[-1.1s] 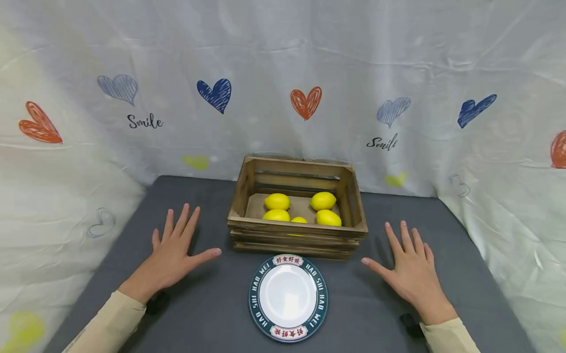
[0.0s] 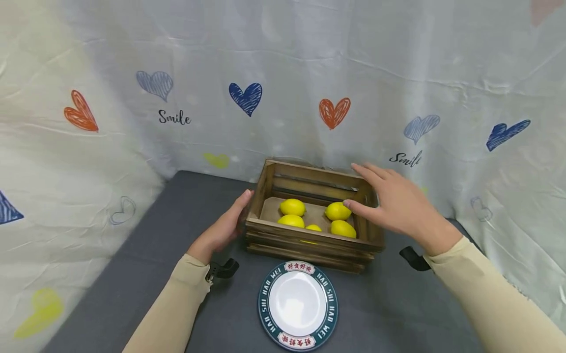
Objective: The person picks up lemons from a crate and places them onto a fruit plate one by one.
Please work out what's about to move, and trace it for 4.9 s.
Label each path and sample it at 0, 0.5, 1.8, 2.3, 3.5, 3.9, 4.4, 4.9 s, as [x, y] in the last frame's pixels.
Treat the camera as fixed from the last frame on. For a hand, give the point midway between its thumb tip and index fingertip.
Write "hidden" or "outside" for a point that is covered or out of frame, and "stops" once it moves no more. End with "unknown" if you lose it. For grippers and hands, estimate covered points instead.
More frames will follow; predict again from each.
yellow lemon: [293, 208] [293, 208] [289, 209] [289, 211] [296, 200] [310, 203] [322, 215] [313, 237]
left hand: [248, 193] [256, 199] stops
right hand: [347, 185] [305, 185] [281, 205] [281, 213] [289, 204] [302, 208] [312, 219] [301, 242]

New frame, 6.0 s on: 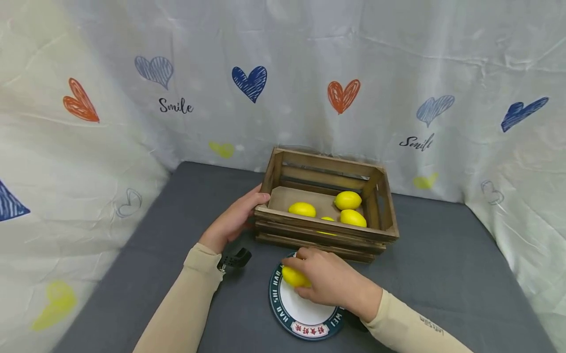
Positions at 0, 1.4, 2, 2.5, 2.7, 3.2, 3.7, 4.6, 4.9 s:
right hand: [287, 278] [311, 204] [323, 197] [335, 201] stops

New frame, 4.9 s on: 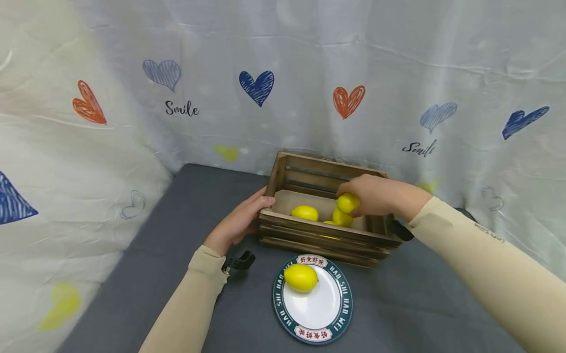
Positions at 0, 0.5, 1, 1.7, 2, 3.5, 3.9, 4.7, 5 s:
yellow lemon: [348, 203] [359, 213] [353, 256] [336, 281] stops
yellow lemon: [342, 217] [342, 217] [342, 217] [342, 217] [342, 217] [342, 217] [342, 217] [333, 202] [333, 202]
right hand: [342, 208] [348, 218] [345, 261] [332, 283] [331, 286] [316, 263] [316, 211] [328, 201] [329, 203]

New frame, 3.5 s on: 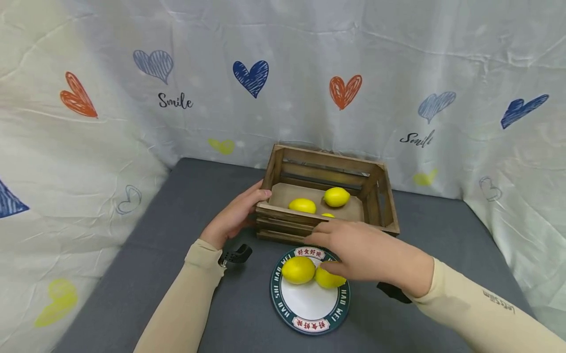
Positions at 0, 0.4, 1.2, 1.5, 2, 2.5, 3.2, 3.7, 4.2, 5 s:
yellow lemon: [336, 197] [336, 197] [329, 195] [330, 196] [328, 198] [329, 195] [331, 193] [336, 196] [338, 201] [342, 240]
right hand: [313, 257] [313, 205] [325, 194] [326, 196] [326, 201] [328, 197] [328, 199] [330, 201] [331, 206] [336, 246]

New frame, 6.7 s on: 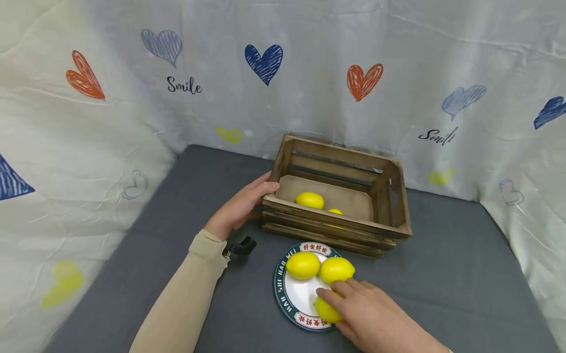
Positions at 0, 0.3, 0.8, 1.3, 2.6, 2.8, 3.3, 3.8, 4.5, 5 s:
yellow lemon: [310, 201] [310, 201] [310, 201] [310, 201] [304, 202] [306, 199] [320, 188] [339, 190] [330, 225] [301, 277]
right hand: [325, 314] [333, 296] [331, 220] [314, 191] [301, 206] [301, 204] [313, 192] [329, 195] [319, 230] [294, 281]

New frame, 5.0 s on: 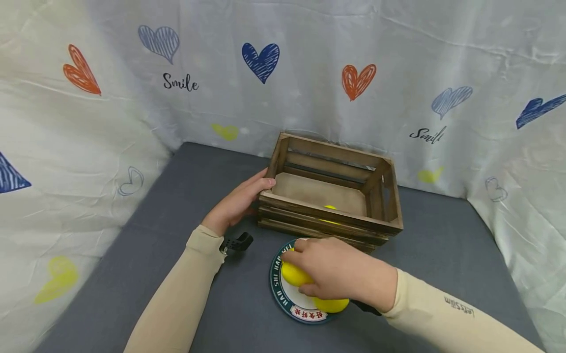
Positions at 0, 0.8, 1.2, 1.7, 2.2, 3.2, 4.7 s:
yellow lemon: [297, 272] [288, 284] [288, 287] [289, 281] stops
right hand: [290, 276] [282, 288] [283, 293] [289, 275] [306, 211] [318, 204] [318, 212]

